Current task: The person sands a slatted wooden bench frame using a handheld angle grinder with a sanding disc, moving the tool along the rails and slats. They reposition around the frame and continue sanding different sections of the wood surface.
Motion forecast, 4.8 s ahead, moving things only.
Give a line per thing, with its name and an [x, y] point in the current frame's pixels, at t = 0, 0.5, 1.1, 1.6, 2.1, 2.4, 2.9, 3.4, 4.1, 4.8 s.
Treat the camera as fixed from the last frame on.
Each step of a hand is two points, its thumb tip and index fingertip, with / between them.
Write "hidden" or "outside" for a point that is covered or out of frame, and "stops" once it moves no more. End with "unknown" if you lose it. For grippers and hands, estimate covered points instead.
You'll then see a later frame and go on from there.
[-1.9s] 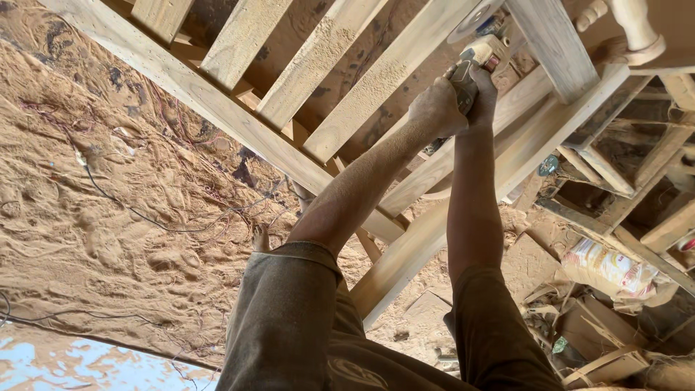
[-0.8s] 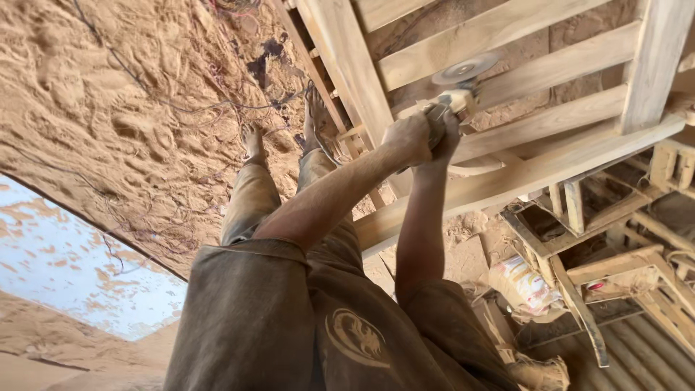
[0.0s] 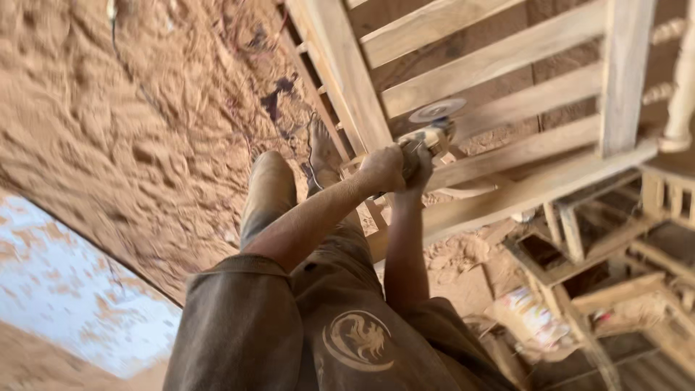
angle grinder with blue sanding disc: [428, 138] [545, 46] [549, 34] [472, 69] [400, 96] [389, 101] [494, 32] outside outside [396, 33]
left hand: [405, 181]/[395, 163] [501, 106]/[497, 73] [507, 97]/[501, 61] [438, 125]/[431, 96] [375, 151]/[368, 123] [366, 153]/[358, 128] [440, 96]/[449, 74] [517, 17]/outside [478, 40]/[469, 10] [369, 97]/[362, 69]
right hand: [424, 136]/[415, 126] [542, 47]/[532, 36] [546, 29]/[536, 23] [466, 68]/[457, 60] [399, 93]/[388, 86] [387, 97]/[372, 92] [480, 33]/[470, 26] outside outside [392, 27]/[380, 23]

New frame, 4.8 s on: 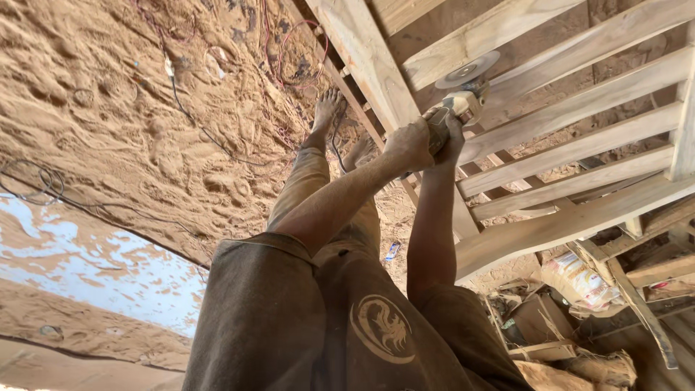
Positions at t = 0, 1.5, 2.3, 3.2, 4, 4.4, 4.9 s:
angle grinder with blue sanding disc: [457, 106] outside outside [431, 69] [446, 75] outside outside
left hand: [433, 165]/[422, 134] [551, 49]/outside [518, 71]/[511, 25] [401, 137]/[389, 100] [400, 141]/[396, 93] [482, 38]/outside outside
right hand: [456, 109]/[441, 100] outside outside [418, 64]/[415, 53] [429, 73]/[426, 57] outside outside

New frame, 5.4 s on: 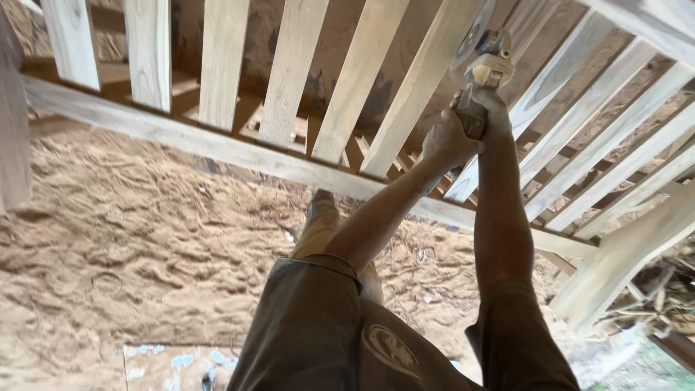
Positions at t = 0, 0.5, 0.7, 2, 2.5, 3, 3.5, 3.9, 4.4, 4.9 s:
angle grinder with blue sanding disc: [486, 74] [442, 143] [426, 166] [440, 75] [449, 18] [427, 70] [385, 149] [372, 170] [397, 151] outside
left hand: [486, 145]/[453, 115] [448, 202]/[416, 161] [435, 223]/[407, 194] [438, 154]/[412, 111] [452, 104]/[416, 68] [434, 143]/[402, 110] [391, 210]/[369, 182] [381, 229]/[357, 200] [388, 217]/[369, 185] [387, 89]/[357, 54]
right hand: [472, 84]/[466, 74] [432, 154]/[424, 145] [413, 180]/[410, 164] [423, 87]/[414, 73] [426, 26]/[424, 14] [415, 80]/[412, 70] [371, 161]/[367, 146] [358, 181]/[356, 169] [376, 165]/[376, 151] [361, 6]/outside

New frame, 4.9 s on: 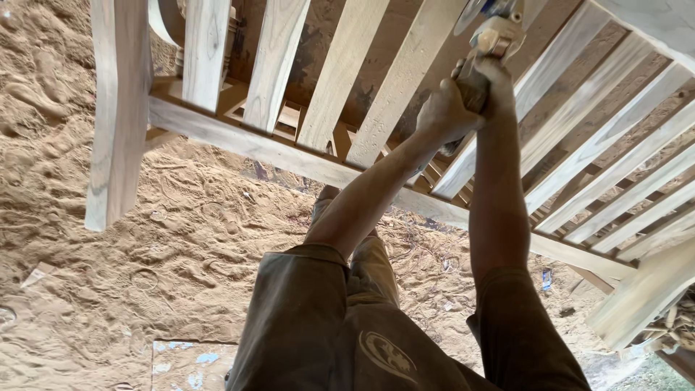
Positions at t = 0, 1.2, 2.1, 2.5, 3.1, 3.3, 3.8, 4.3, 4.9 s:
angle grinder with blue sanding disc: [492, 41] [423, 148] [410, 174] [449, 43] outside [439, 11] [402, 91] [372, 149] [369, 163]
left hand: [482, 123]/[451, 88] [423, 209]/[397, 180] [411, 227]/[388, 196] [440, 128]/[412, 93] [443, 86]/[410, 50] [441, 97]/[409, 65] [406, 161]/[380, 131] [376, 210]/[355, 187] [369, 224]/[354, 201]
right hand: [474, 51]/[468, 41] [409, 158]/[406, 152] [393, 183]/[389, 168] [430, 57]/[420, 47] [420, 4]/outside [421, 20]/[417, 11] [390, 103]/[384, 94] [356, 156]/[352, 149] [358, 166]/[354, 159]

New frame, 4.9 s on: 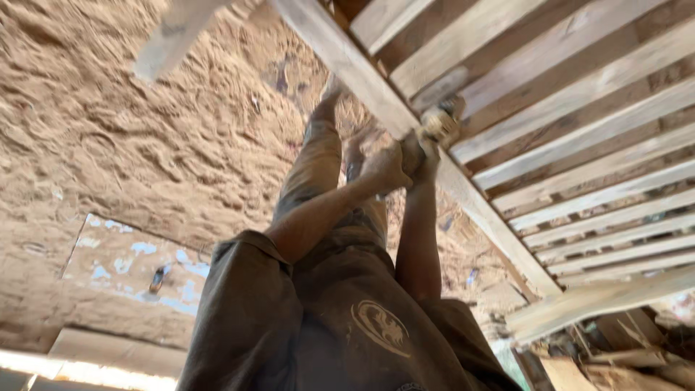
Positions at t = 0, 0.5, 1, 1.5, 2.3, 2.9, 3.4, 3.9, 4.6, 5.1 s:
angle grinder with blue sanding disc: [437, 127] outside outside outside [402, 83] [494, 6] outside outside [371, 30] [354, 36]
left hand: [408, 185]/[399, 157] [519, 69]/[510, 23] [540, 34]/outside [472, 80]/[454, 44] [382, 147]/[365, 115] [448, 90]/[435, 54] outside [463, 12]/outside [355, 109]/[338, 70] [339, 114]/[321, 72]
right hand: [427, 126]/[423, 116] outside outside outside [386, 80]/[383, 65] [472, 5]/outside outside outside [349, 30]/[348, 17] [331, 27]/[325, 18]

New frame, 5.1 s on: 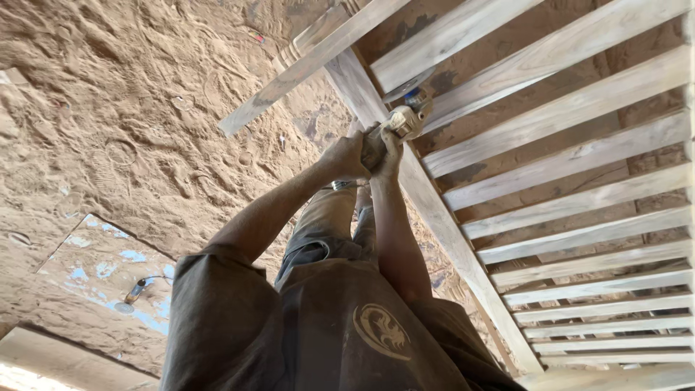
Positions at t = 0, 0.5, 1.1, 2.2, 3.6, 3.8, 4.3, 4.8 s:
angle grinder with blue sanding disc: [399, 123] [486, 166] [480, 204] [436, 182] [555, 3] [523, 19] [431, 78] [405, 108]
left hand: [370, 178]/[361, 140] [436, 214]/[432, 170] [414, 241]/[422, 196] [376, 202]/[383, 168] [497, 74]/[500, 60] [469, 87]/[471, 71] [394, 135]/[396, 124] [365, 168]/[373, 154]
right hand: [385, 118]/[380, 108] [467, 160]/[461, 148] [456, 199]/[460, 190] [405, 170]/[423, 171] outside/[539, 20] [489, 8]/[512, 29] [399, 70]/[425, 87] [367, 101]/[383, 99]

